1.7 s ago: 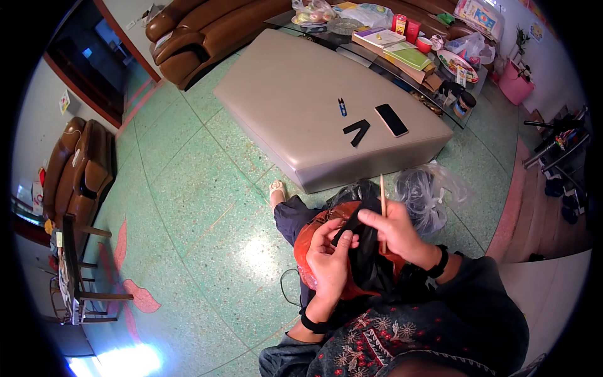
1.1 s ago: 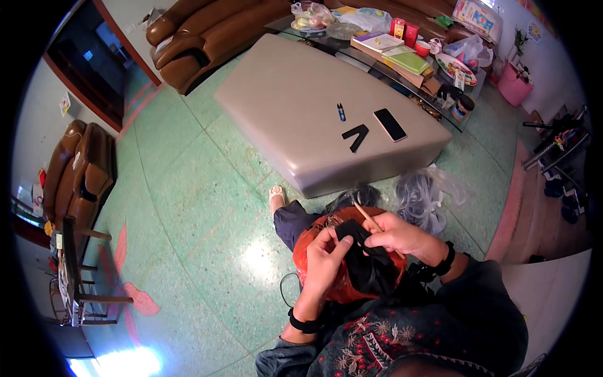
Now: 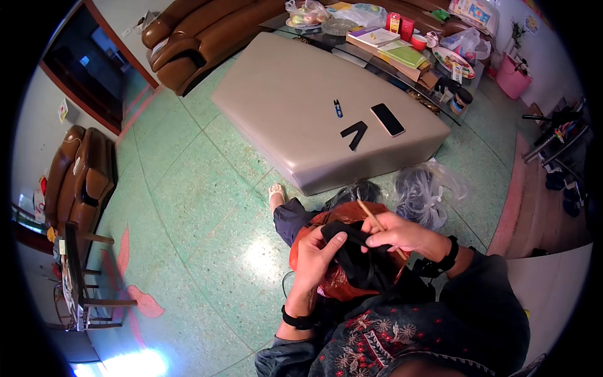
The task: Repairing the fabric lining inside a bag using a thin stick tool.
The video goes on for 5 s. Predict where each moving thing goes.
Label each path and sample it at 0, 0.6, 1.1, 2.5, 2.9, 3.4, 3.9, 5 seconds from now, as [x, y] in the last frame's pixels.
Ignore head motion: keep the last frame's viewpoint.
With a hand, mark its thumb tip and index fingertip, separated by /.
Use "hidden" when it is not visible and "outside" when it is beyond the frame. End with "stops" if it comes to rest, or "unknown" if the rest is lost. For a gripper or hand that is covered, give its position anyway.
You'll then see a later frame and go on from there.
thin wooden stick: [381, 228] [379, 223] [373, 223] [367, 233] [372, 233] [380, 220] [372, 156] [376, 162]
black fabric strip: [347, 234] [342, 234] [336, 233] [334, 227] [338, 230] [350, 232] [365, 136] [352, 125]
left hand: [343, 231]/[345, 229] [346, 233]/[350, 238] [343, 229]/[348, 233] [339, 225]/[341, 224] [333, 225]/[336, 223] [318, 221]/[348, 229] [331, 230]/[342, 228] [351, 268]/[353, 264]
right hand: [368, 239]/[366, 240] [366, 236]/[361, 234] [357, 241]/[360, 240] [358, 244]/[359, 247] [364, 250]/[367, 252] [373, 238]/[375, 242] [364, 140]/[361, 147] [381, 175]/[375, 181]

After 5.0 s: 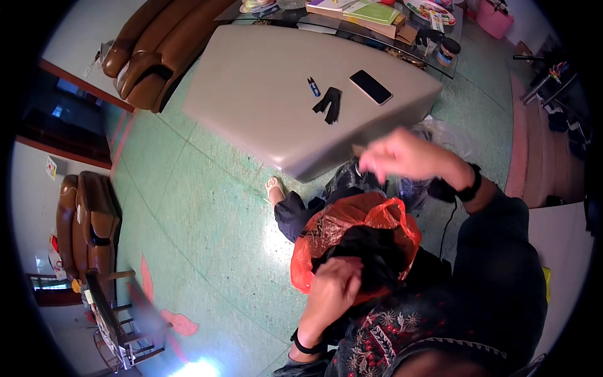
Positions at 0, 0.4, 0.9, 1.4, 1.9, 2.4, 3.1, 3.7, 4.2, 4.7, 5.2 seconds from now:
thin wooden stick: [364, 153] [363, 246] [361, 254] [371, 209] [383, 196] [379, 214] [353, 231] [353, 228] [350, 230] [347, 243] [349, 238]
black fabric strip: hidden [346, 257] [346, 241] [346, 233] [351, 213] [342, 238] [337, 228] [336, 234] [336, 234] [338, 240] [332, 238]
left hand: [356, 271]/[357, 267] [352, 260]/[341, 254] [342, 249]/[337, 243] [335, 241]/[329, 230] [329, 239]/[327, 223] [319, 233]/[321, 224] [319, 234]/[319, 224] [324, 235]/[327, 231] [323, 237]/[325, 232] [318, 233]/[323, 232] [340, 238]/[331, 225]
right hand: [371, 168]/[367, 173] [371, 244]/[368, 239] [352, 256]/[344, 231] [352, 226]/[361, 227] [358, 203]/[359, 188] [365, 233]/[363, 219] [357, 234]/[366, 228] [354, 230]/[359, 225] [353, 232]/[361, 236] [353, 247]/[364, 245] [355, 238]/[364, 247]

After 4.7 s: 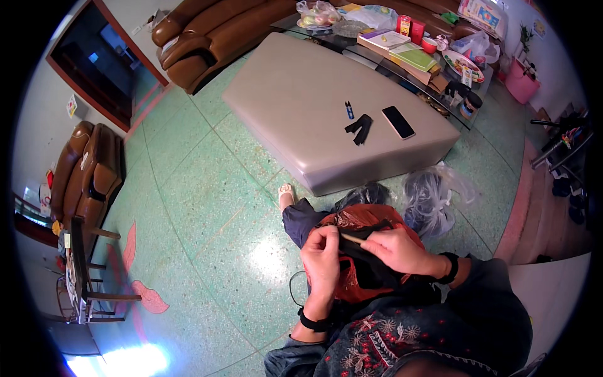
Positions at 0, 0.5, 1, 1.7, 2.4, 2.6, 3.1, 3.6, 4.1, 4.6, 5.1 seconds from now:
left hand: [334, 227]/[337, 228] [353, 234]/[347, 222] [348, 234]/[344, 220] [350, 231]/[349, 223] [352, 233]/[350, 217] [358, 233]/[355, 226] [347, 229]/[345, 221] [341, 226]/[344, 224] [352, 233]/[344, 217] [335, 223]/[340, 217] [332, 225]/[333, 219]
right hand: [364, 244]/[373, 246] [367, 237]/[372, 248] [365, 239]/[370, 249] [363, 236]/[368, 240] [362, 239]/[368, 240] [365, 238]/[369, 245] [369, 238]/[373, 241] [360, 244]/[368, 244] [365, 239]/[368, 243] [365, 233]/[369, 235] [365, 227]/[369, 242]

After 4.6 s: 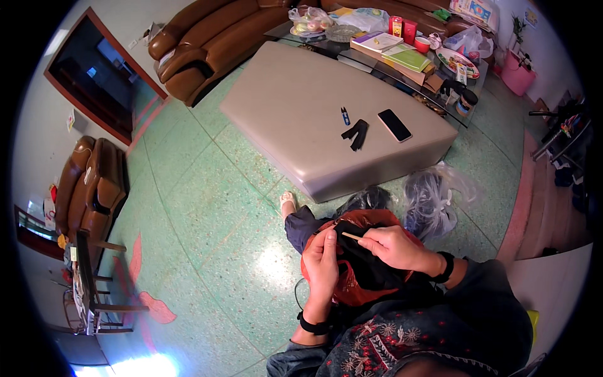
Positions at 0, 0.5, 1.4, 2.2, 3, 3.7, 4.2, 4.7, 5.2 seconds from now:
thin wooden stick: [356, 238] [357, 236] [364, 223] [367, 228] [386, 225] [388, 222] [387, 221] [383, 236] [375, 247]
black fabric strip: [348, 234] [345, 235] [362, 253] [356, 248] [365, 250] [370, 254] [372, 253] [361, 258] [358, 259]
left hand: [332, 231]/[337, 224] [329, 232]/[330, 227] [348, 246]/[348, 242] [347, 243]/[347, 236] [352, 243]/[351, 235] [356, 244]/[351, 238] [348, 244]/[346, 240] [347, 248]/[336, 241] [343, 245]/[337, 241]
right hand: [362, 238]/[366, 240] [362, 233]/[367, 247] [359, 243]/[363, 241] [357, 235]/[368, 238] [370, 234]/[366, 230] [368, 233]/[366, 228] [368, 234]/[367, 230] [370, 249]/[369, 243] [358, 250]/[356, 243]

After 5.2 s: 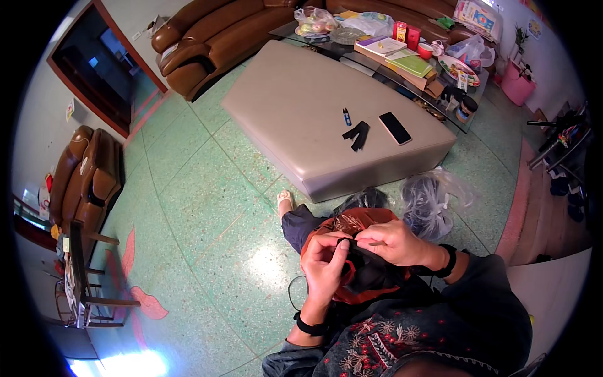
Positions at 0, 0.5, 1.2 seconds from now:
thin wooden stick: [378, 243] [384, 215] [371, 221]
black fabric strip: [361, 255] [381, 247] [349, 232]
left hand: [346, 241]/[340, 237] [351, 244]/[352, 239] [346, 234]/[345, 236]
right hand: [361, 247]/[359, 239] [372, 227]/[374, 223] [365, 230]/[364, 221]

